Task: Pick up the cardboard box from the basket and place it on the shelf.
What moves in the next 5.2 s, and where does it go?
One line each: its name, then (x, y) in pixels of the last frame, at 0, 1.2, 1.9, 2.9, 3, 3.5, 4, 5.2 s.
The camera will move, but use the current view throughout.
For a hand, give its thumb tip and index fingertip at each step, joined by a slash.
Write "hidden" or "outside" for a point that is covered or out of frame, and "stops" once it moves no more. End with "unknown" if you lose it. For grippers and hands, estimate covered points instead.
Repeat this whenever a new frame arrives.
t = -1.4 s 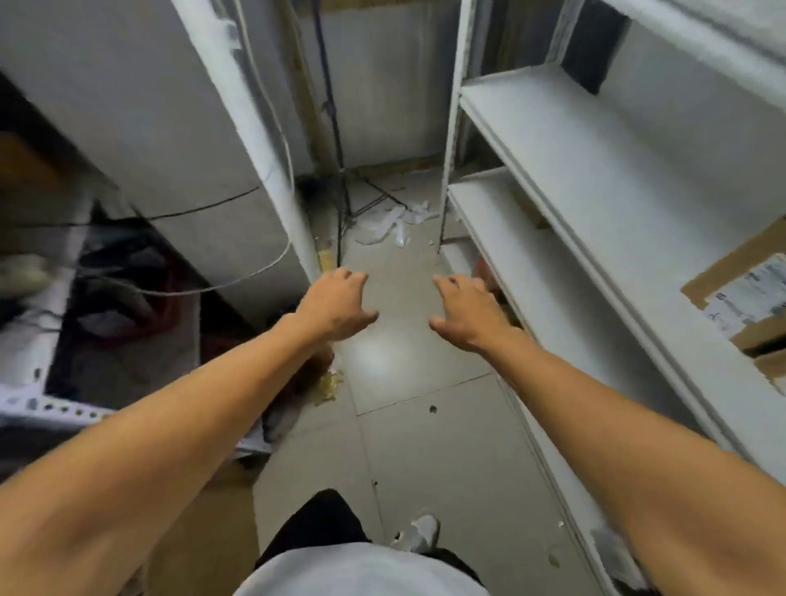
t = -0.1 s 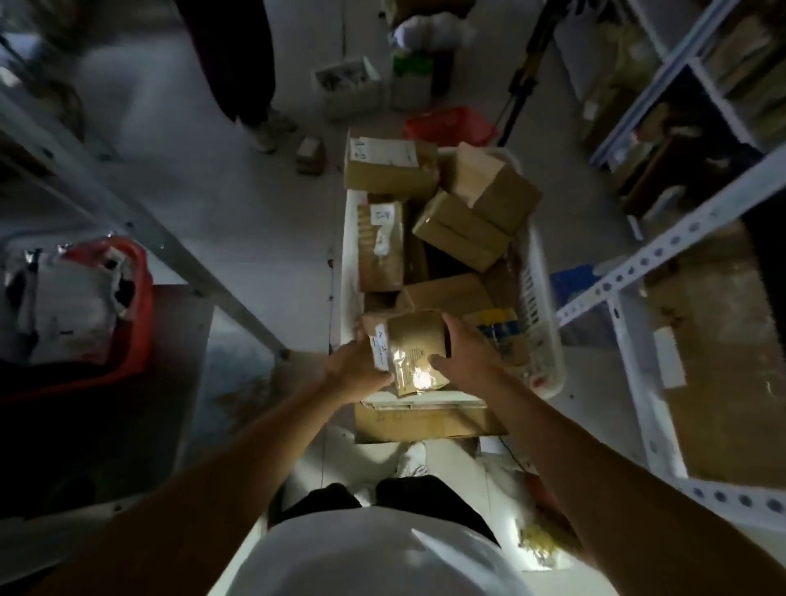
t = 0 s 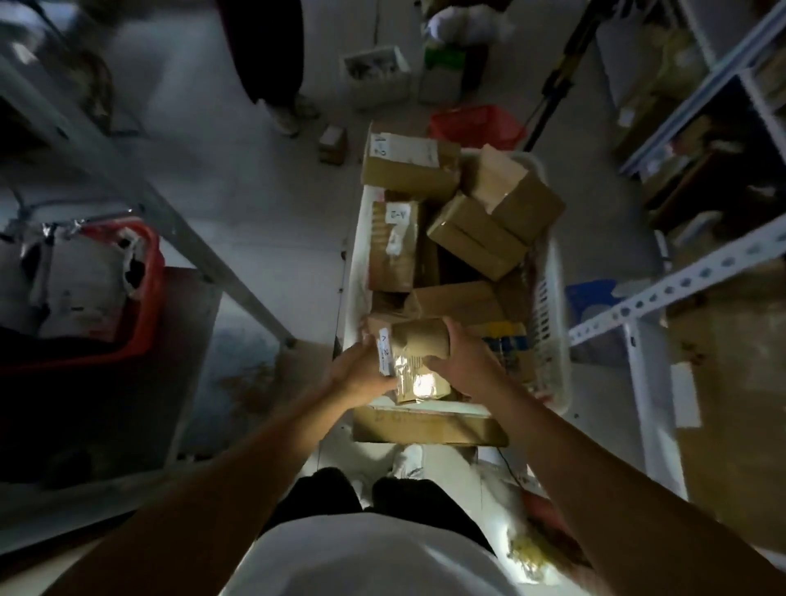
brown cardboard box with tilted A-2 sticker: (414, 358) (414, 319) (415, 283) (412, 301) (411, 298) (410, 294) (400, 385) (388, 368)
left hand: (393, 378)/(389, 340) (389, 333)/(411, 308) (396, 289)/(389, 285) (429, 281)/(412, 275) (403, 309)/(415, 280) (359, 334)/(406, 253) (352, 433)/(390, 333) (336, 421)/(373, 321)
right hand: (422, 357)/(447, 313) (389, 371)/(451, 336) (407, 312)/(457, 309) (366, 351)/(444, 342) (369, 353)/(448, 335) (373, 363)/(457, 341) (363, 456)/(453, 415) (349, 424)/(447, 377)

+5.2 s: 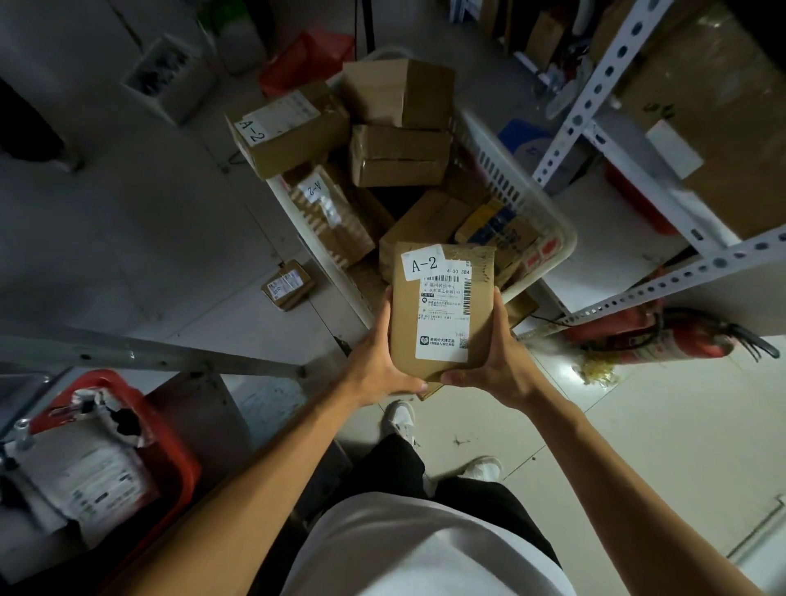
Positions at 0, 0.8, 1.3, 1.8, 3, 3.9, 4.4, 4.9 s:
brown cardboard box with tilted A-2 sticker: (442, 310) outside outside hidden outside outside outside hidden
left hand: (427, 388)/(388, 286) outside outside outside outside outside outside outside
right hand: (442, 381)/(486, 282) outside outside outside outside outside outside outside

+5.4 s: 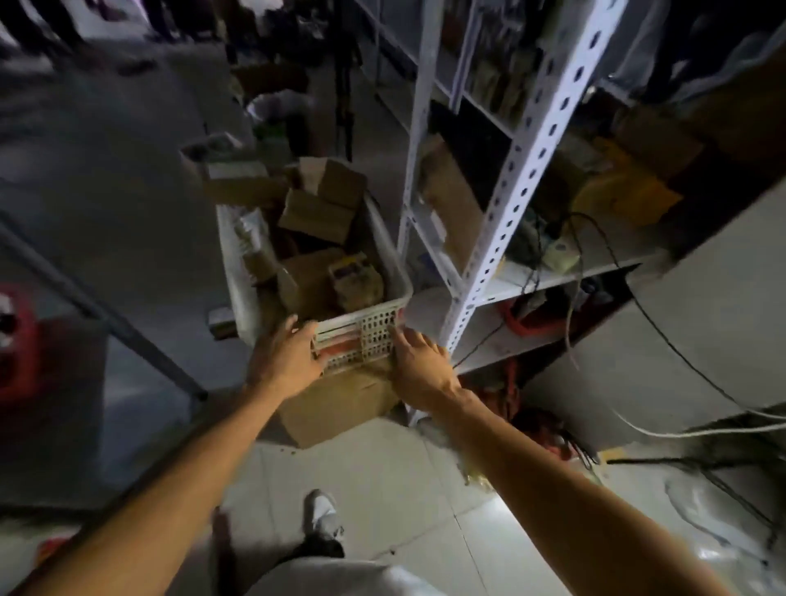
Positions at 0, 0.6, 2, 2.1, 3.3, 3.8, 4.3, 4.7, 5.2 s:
blue checkered cardboard box labeled A-1: (355, 280) (355, 280) (325, 263) (320, 262) (337, 317) (418, 391) outside outside hidden
left hand: (327, 355)/(314, 322) (302, 300)/(292, 276) (308, 253)/(321, 254) (301, 262)/(315, 255) (293, 360)/(325, 299) (344, 417)/(424, 356) outside outside unknown
right hand: (389, 365)/(387, 320) (354, 319)/(358, 286) (324, 274)/(339, 267) (319, 279)/(334, 262) (294, 357)/(347, 327) (341, 405)/(426, 410) outside outside unknown

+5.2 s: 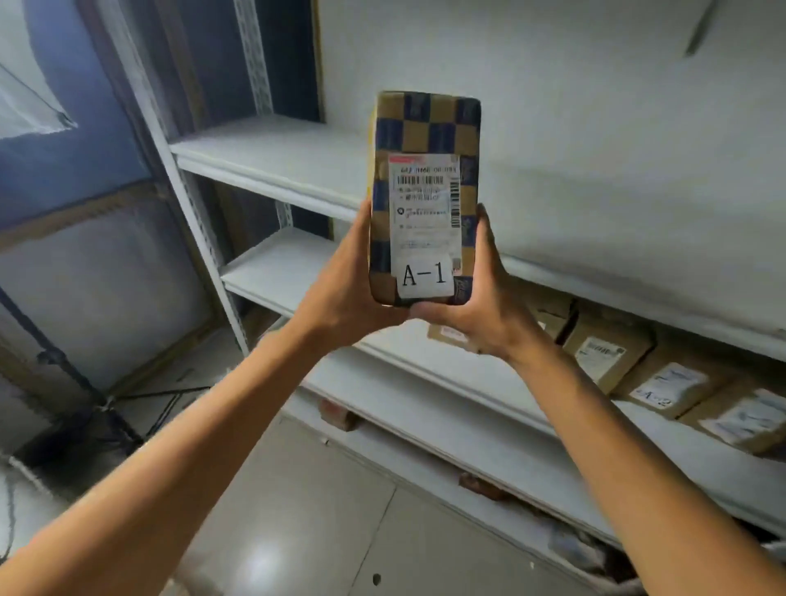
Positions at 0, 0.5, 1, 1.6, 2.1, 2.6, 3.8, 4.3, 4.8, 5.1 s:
blue checkered cardboard box labeled A-1: (424, 199) (749, 175) outside outside outside hidden hidden hidden hidden hidden
left hand: (427, 308)/(385, 185) (679, 272)/(697, 156) outside outside outside (524, 393)/(493, 340) unknown
right hand: (405, 304)/(470, 199) (680, 272)/outside outside outside outside (573, 378)/(568, 311) unknown

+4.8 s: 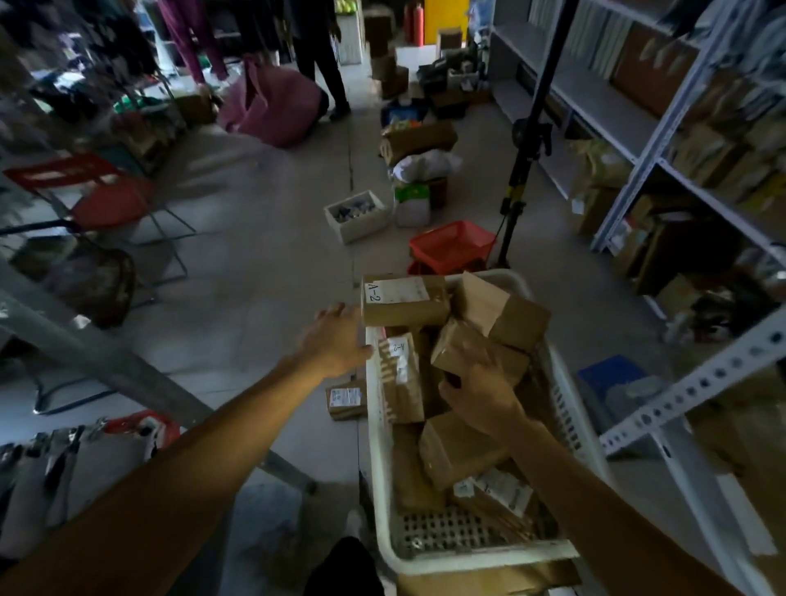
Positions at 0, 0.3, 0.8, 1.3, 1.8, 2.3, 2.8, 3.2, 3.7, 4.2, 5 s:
taped cardboard box with long A-2 label: (404, 300) (404, 300) (401, 306) (399, 301) (443, 314) (543, 564) outside hidden hidden hidden hidden
left hand: (373, 346)/(360, 307) (362, 294)/(358, 271) (350, 311)/(375, 283) (366, 334)/(379, 279) (400, 363)/(414, 285) outside/(511, 522) outside unknown
right hand: (442, 380)/(445, 351) (421, 344)/(436, 322) (368, 326)/(406, 317) (360, 316)/(413, 291) (397, 359)/(459, 318) outside outside unknown

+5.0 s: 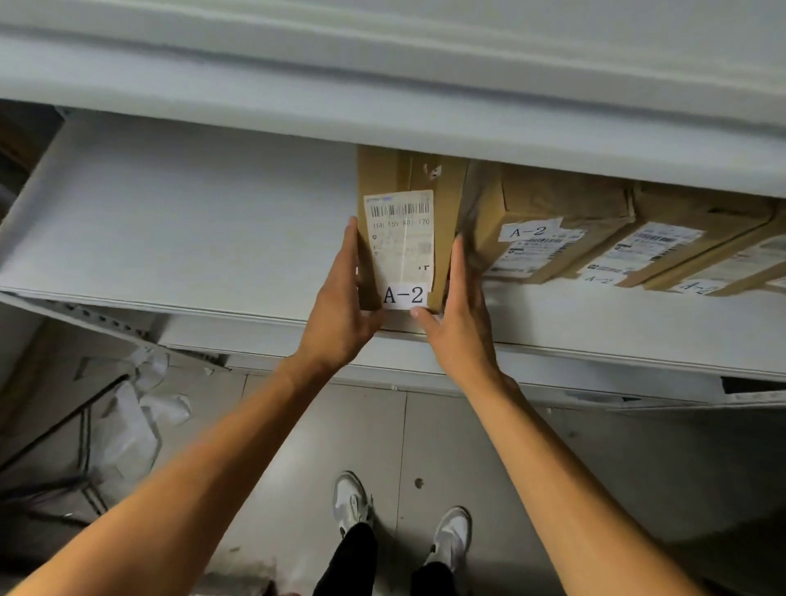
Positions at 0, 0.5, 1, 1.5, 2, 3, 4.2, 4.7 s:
taped cardboard box with long A-2 label: (407, 231) (422, 212) (417, 226) (417, 226) (417, 226) hidden hidden hidden
left hand: (389, 305)/(357, 217) (389, 271)/(375, 231) (384, 337)/(361, 279) (330, 521)/(276, 472) outside unknown
right hand: (415, 308)/(461, 235) (423, 308)/(466, 259) (423, 361)/(443, 301) (401, 455)/(366, 393) outside unknown

